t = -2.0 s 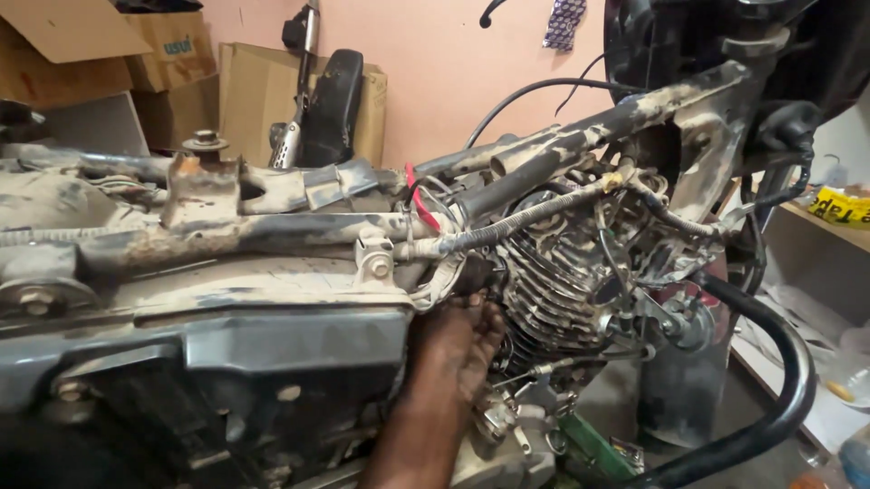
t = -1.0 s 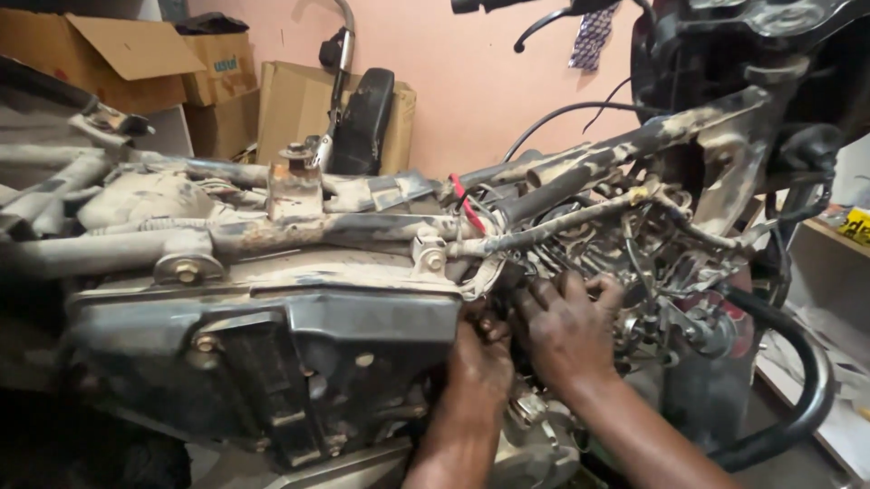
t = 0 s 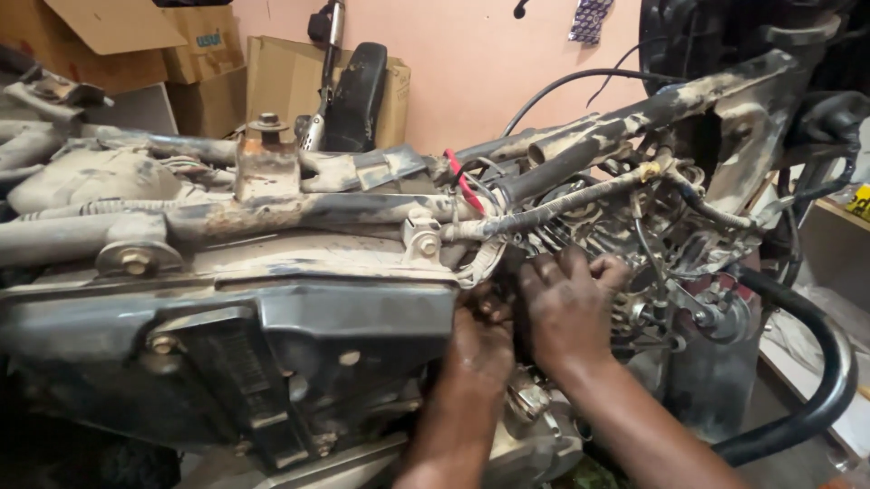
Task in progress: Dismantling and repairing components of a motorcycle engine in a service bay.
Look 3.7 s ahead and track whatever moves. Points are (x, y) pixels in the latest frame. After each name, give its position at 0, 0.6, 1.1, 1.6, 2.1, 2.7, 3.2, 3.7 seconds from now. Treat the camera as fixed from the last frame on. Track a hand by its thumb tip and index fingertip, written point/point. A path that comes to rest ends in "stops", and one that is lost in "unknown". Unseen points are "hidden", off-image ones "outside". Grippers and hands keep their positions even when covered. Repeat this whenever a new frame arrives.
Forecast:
carburetor with black intake pipe: (500, 272) (510, 266) (560, 262) (581, 282) (585, 291) (597, 284) hidden hidden
left hand: (475, 284)/(480, 291) (479, 285)/(475, 288) (474, 292)/(471, 288) (476, 306)/(478, 291) (482, 315)/(489, 303) (485, 310)/(495, 302) outside outside
right hand: (542, 287)/(528, 265) (535, 292)/(526, 273) (557, 298)/(545, 280) (555, 318)/(564, 323) (565, 324)/(574, 328) (565, 309)/(556, 306) (548, 302)/(543, 304) (589, 390)/(597, 388)

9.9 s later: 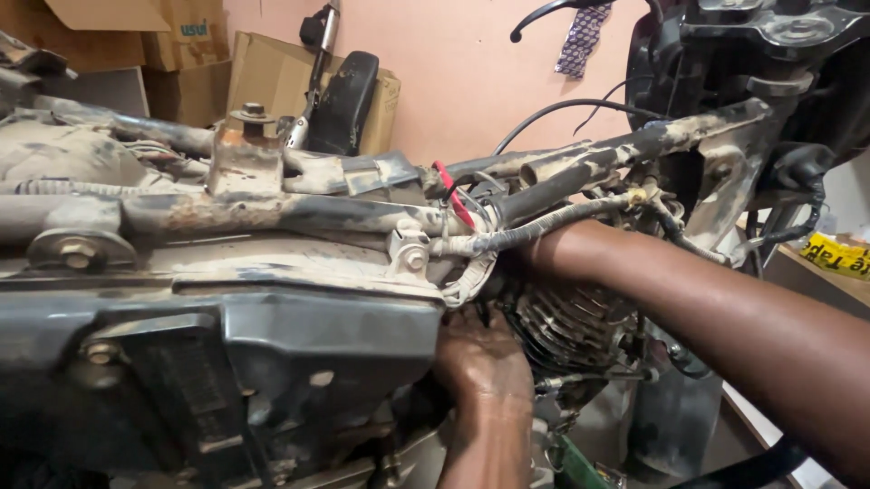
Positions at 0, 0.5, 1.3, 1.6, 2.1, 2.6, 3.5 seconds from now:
left hand: (449, 312)/(452, 283) (453, 310)/(461, 283) (470, 320)/(471, 294) (454, 316)/(461, 298) (457, 313)/(459, 283) (465, 317)/(466, 285) (453, 312)/(463, 280)

